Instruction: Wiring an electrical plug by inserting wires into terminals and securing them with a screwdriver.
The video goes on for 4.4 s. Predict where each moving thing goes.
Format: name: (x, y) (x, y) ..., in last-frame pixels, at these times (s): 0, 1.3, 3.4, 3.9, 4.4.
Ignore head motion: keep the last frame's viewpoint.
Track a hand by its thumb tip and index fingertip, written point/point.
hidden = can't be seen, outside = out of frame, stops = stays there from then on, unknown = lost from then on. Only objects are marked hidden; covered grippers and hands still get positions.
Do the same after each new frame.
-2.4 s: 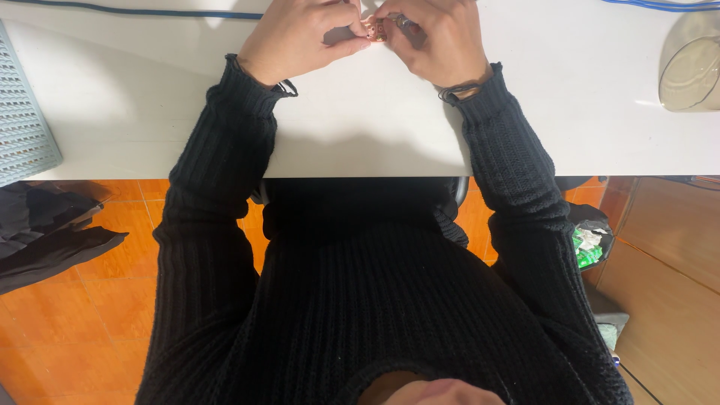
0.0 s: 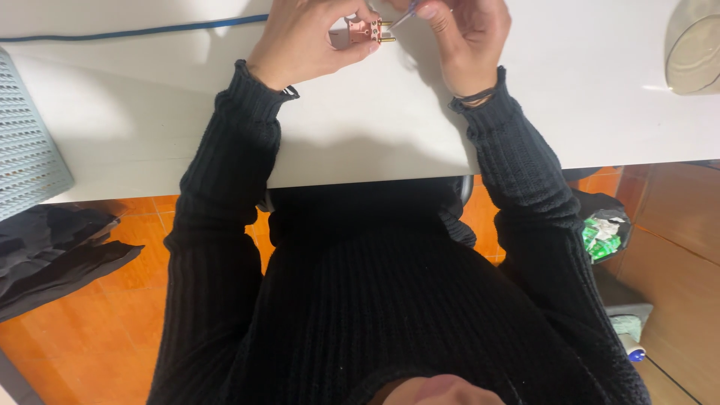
pink plug cover: hidden hidden outside (369, 23) (362, 25)
clear-handled screwdriver: (407, 13) (394, 11) outside (405, 23) (397, 25)
right hand: outside/(429, 2) (407, 13)/outside outside (377, 31)/(373, 10) (368, 35)/(373, 12)

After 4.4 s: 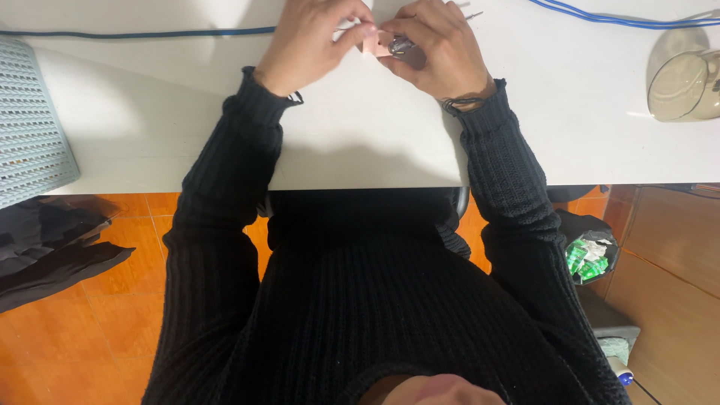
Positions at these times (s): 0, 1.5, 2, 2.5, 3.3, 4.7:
pink two-pin plug: (376, 46) outside outside outside outside outside
pink plug cover: (375, 42) hidden outside outside outside outside
clear-handled screwdriver: (407, 44) outside outside outside outside outside
left hand: (374, 25)/(362, 30) outside outside outside outside outside
right hand: (380, 51)/(386, 30) outside outside outside outside outside

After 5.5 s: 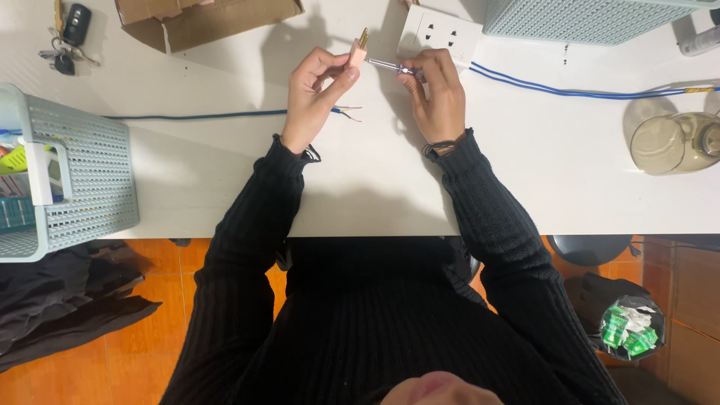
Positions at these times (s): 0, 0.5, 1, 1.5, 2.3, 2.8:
right hand: (403, 71)/(406, 65) (405, 72)/(398, 66) (406, 71)/(397, 66) (386, 80)/(399, 64) (398, 68)/(399, 71) (390, 78)/(391, 79)

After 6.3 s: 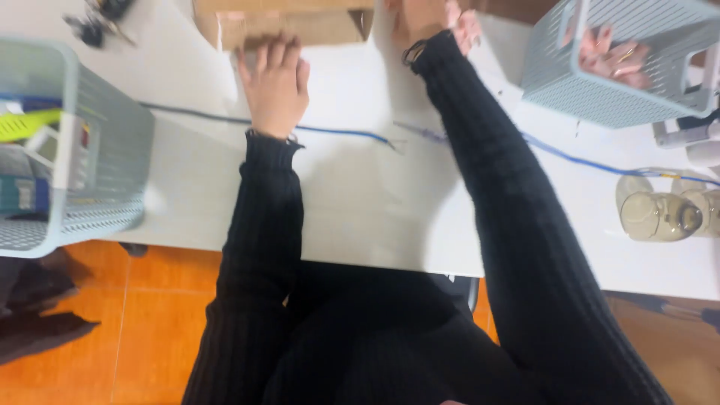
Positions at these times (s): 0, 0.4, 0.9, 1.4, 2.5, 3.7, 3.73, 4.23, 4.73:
clear-handled screwdriver: (425, 133) (425, 133) (428, 133) (471, 128) (431, 146) (429, 137) (431, 135) (433, 127) hidden
pink two-pin plug: hidden (390, 14) (419, 88) (426, 113) (423, 145) (422, 150) (423, 148) stops
left hand: (303, 62)/(299, 42) (340, 58)/(338, 35) (415, 94)/(421, 67) (415, 123)/(425, 92) (421, 158)/(427, 135) (411, 161)/(400, 148) (412, 161)/(400, 148) (417, 158)/(402, 145) (420, 157)/(406, 144)
right hand: (397, 12)/outside (399, 29)/(391, 12) (443, 144)/(452, 118) (487, 126)/(497, 121) (464, 148)/(457, 135) (445, 143)/(447, 121) (445, 143)/(448, 121) (446, 138)/(454, 112) unknown

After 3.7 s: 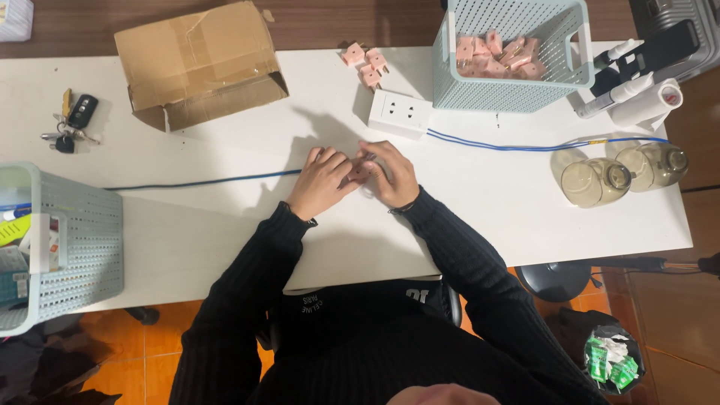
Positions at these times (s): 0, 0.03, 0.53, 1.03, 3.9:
clear-handled screwdriver: (367, 159) (367, 157) (367, 149) hidden (376, 170)
pink two-pin plug: (357, 172) (357, 170) (358, 168) (360, 170) (335, 143)
left hand: (359, 183)/(345, 174) (360, 183)/(345, 175) (362, 179)/(347, 171) (364, 177)/(347, 170) (324, 133)/(320, 151)

